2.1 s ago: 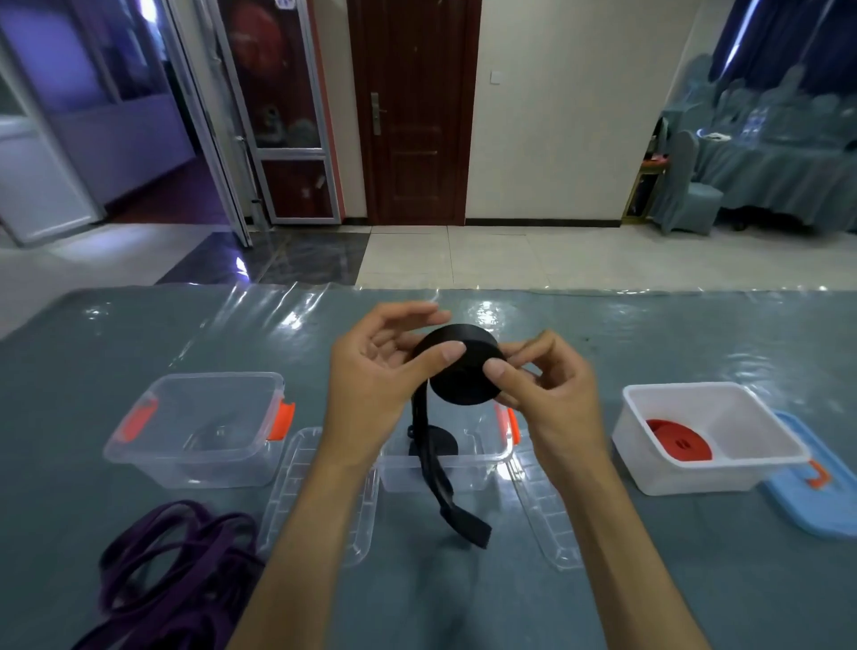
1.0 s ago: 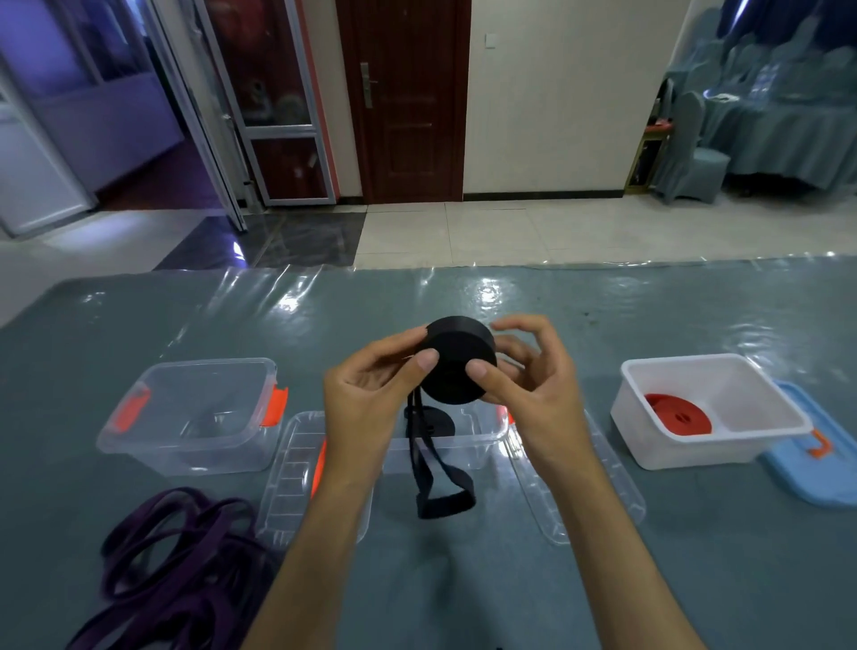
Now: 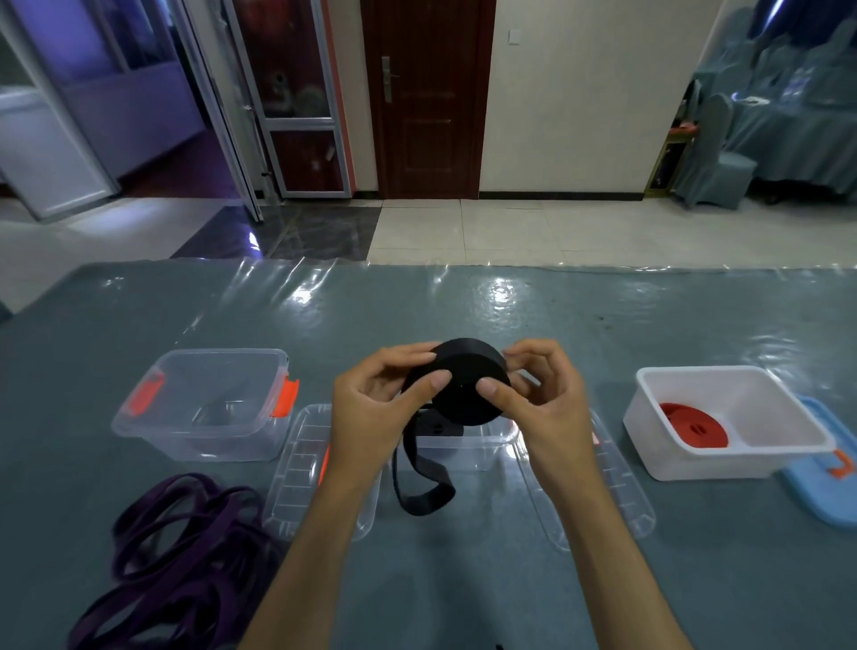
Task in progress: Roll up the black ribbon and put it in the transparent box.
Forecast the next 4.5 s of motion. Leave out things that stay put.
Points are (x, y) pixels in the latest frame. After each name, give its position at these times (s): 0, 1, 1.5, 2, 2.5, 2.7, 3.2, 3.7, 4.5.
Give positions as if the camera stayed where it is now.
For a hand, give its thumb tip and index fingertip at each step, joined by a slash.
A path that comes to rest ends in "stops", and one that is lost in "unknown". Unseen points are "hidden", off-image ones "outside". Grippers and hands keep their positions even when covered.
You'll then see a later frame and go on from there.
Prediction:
black ribbon: (463, 383) (463, 386) (468, 381) (464, 398) (478, 387) (471, 406) (478, 397) (463, 414) (451, 419)
left hand: (441, 379)/(429, 357) (436, 381)/(431, 354) (439, 381)/(433, 350) (439, 385)/(433, 370) (446, 383)/(448, 360) (453, 385)/(446, 374) (445, 387)/(445, 365) (440, 386)/(429, 368) (415, 398)/(412, 411)
right hand: (478, 381)/(505, 365) (486, 388)/(501, 372) (489, 386)/(511, 381) (482, 392)/(503, 379) (499, 389)/(510, 366) (491, 402)/(509, 387) (495, 395)/(509, 376) (485, 407)/(497, 383) (468, 414)/(479, 395)

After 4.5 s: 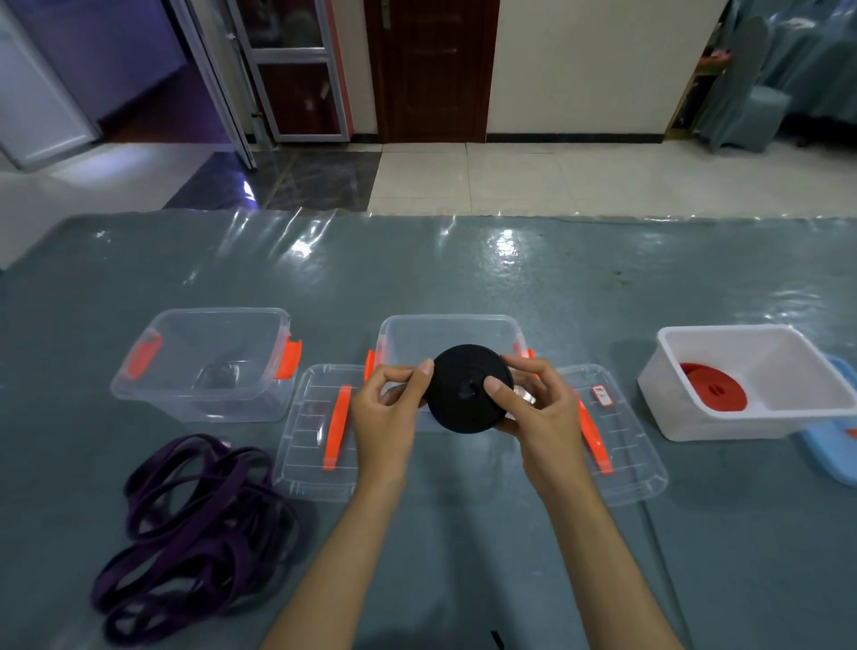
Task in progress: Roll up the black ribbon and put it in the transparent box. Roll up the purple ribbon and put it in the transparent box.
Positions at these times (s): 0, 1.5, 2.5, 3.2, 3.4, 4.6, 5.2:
black ribbon: (467, 389) (446, 385) (434, 379) stops
purple ribbon: (198, 536) (198, 536) (229, 546) (244, 540) (244, 540) (258, 527) (238, 510)
left hand: (427, 366)/(425, 379) (430, 372)/(420, 360) (223, 476)/(227, 465) (169, 494)/(152, 491) (116, 464)/(106, 467) (143, 510)/(159, 463) (86, 426)/(95, 405)
right hand: (486, 384)/(498, 363) (468, 377)/(476, 373) (315, 476)/(317, 466) (207, 467)/(218, 485) (200, 493)/(228, 481) (250, 446)/(244, 433) (207, 447)/(231, 412)

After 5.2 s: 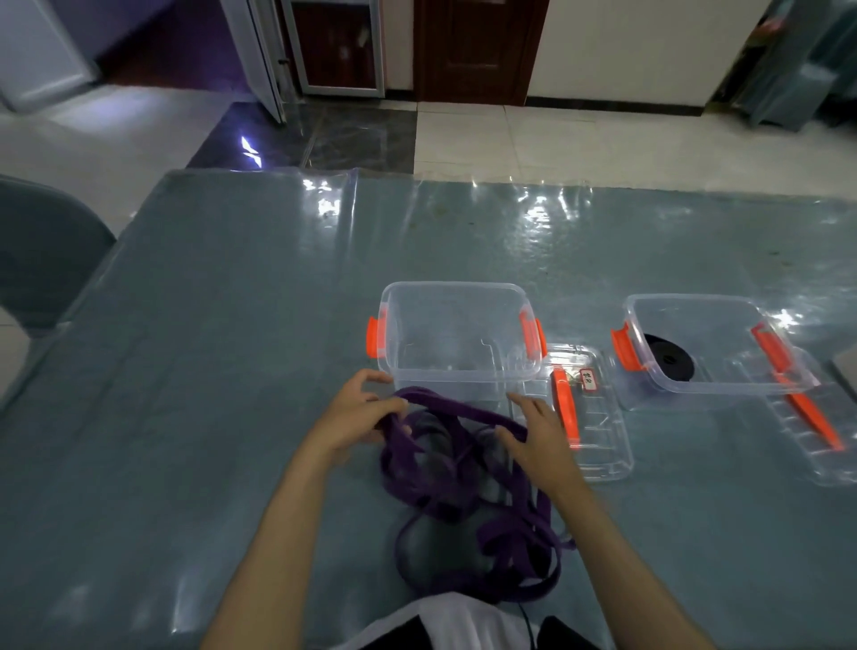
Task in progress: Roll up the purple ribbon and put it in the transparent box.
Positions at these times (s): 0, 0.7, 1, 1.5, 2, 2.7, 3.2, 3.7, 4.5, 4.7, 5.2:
purple ribbon: (475, 489) (489, 525) (500, 514) (514, 490) (504, 456) (496, 455) (495, 460) (483, 458) (486, 443) (483, 446) (474, 444)
left hand: (404, 410)/(394, 387) (419, 409)/(438, 392) (469, 421)/(473, 409) (496, 396)/(500, 381) (504, 365)/(484, 339) (478, 329)/(458, 320) (488, 292)/(478, 276) (481, 268)/(472, 251) (493, 287)/(491, 267) (484, 282)/(485, 247) (477, 281)/(469, 264)
right hand: (496, 429)/(507, 393) (454, 427)/(465, 409) (460, 418)/(482, 366) (487, 378)/(516, 330) (487, 333)/(517, 324) (510, 318)/(504, 286) (499, 303)/(524, 292) (500, 277)/(508, 262) (521, 283)/(535, 278) (509, 298)/(526, 294) (493, 294)/(507, 295)

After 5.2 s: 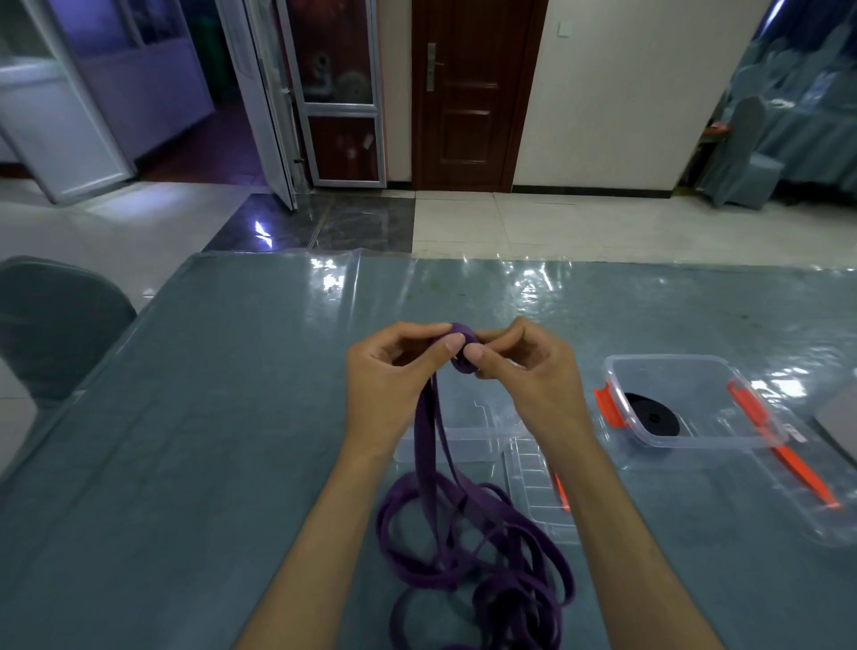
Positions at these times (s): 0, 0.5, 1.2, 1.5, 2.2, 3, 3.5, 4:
purple ribbon: (458, 485) (454, 472) (459, 323) (469, 317) (465, 327) (468, 313) (470, 314) (461, 339)
left hand: (455, 341)/(448, 327) (464, 334)/(457, 321) (461, 332)/(442, 305) (455, 327)/(447, 303) (457, 334)/(452, 308) (452, 316)/(444, 280) (450, 315)/(444, 287) (448, 328)/(440, 306)
right hand: (469, 352)/(482, 353) (478, 336)/(490, 322) (482, 314)/(487, 314) (488, 307)/(491, 295) (476, 324)/(486, 308) (482, 311)/(499, 307) (481, 316)/(495, 293) (476, 335)/(499, 333)

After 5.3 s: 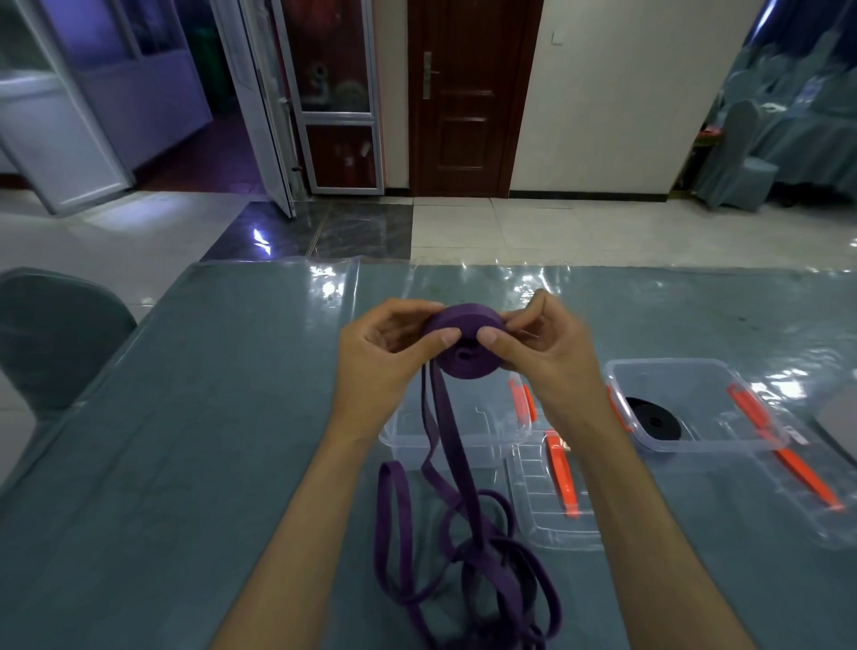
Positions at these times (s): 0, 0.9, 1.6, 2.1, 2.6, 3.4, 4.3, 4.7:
purple ribbon: (467, 342) (485, 329) (474, 338) (476, 343) (461, 356) (464, 351) (461, 362) (466, 353)
left hand: (451, 336)/(441, 307) (459, 327)/(458, 292) (450, 330)/(445, 294) (451, 327)/(447, 303) (438, 342)/(430, 319) stops
right hand: (486, 331)/(506, 323) (503, 318)/(518, 306) (491, 327)/(512, 320) (494, 332)/(509, 303) (481, 347)/(499, 339) (489, 344)/(502, 309) (485, 354)/(507, 340) (488, 347)/(505, 311)

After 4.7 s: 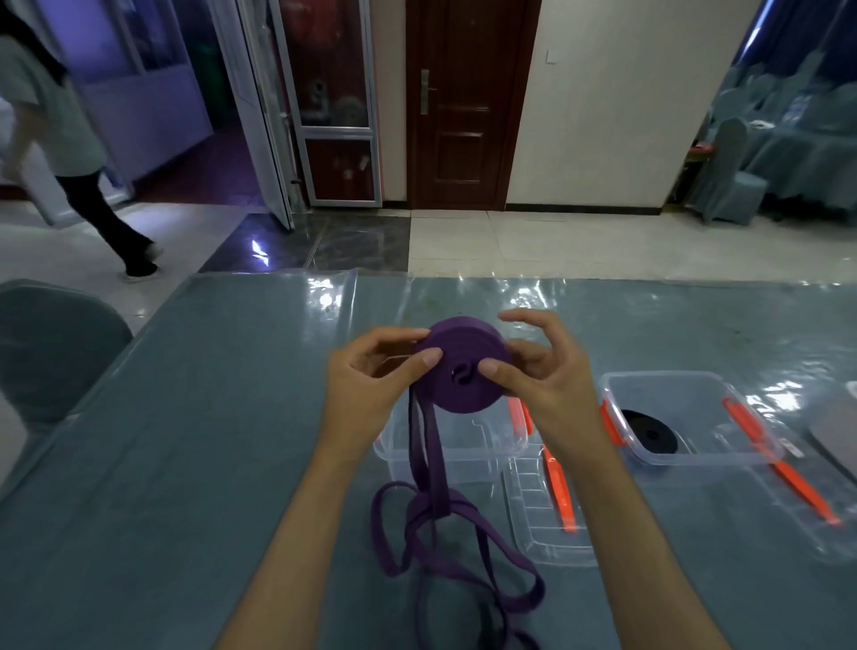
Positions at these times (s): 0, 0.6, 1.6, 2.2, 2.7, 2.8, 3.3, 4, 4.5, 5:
purple ribbon: (462, 367) (468, 369) (486, 393) (495, 411) (502, 427) (495, 432) (496, 461) (509, 442) (496, 436) (488, 429)
left hand: (435, 359)/(426, 329) (441, 353)/(429, 327) (464, 388)/(441, 330) (455, 487)/(421, 400) (434, 455)/(430, 438) (434, 444)/(432, 427) (407, 405)/(390, 388) (422, 508)/(437, 465) (473, 398)/(461, 377) (460, 401)/(457, 383)
right hand: (484, 362)/(500, 326) (486, 360)/(507, 324) (504, 363)/(505, 338) (508, 374)/(505, 357) (511, 390)/(509, 373) (500, 398)/(497, 381) (490, 423)/(488, 413) (509, 404)/(504, 390) (499, 392)/(498, 378) (493, 409)/(509, 387)

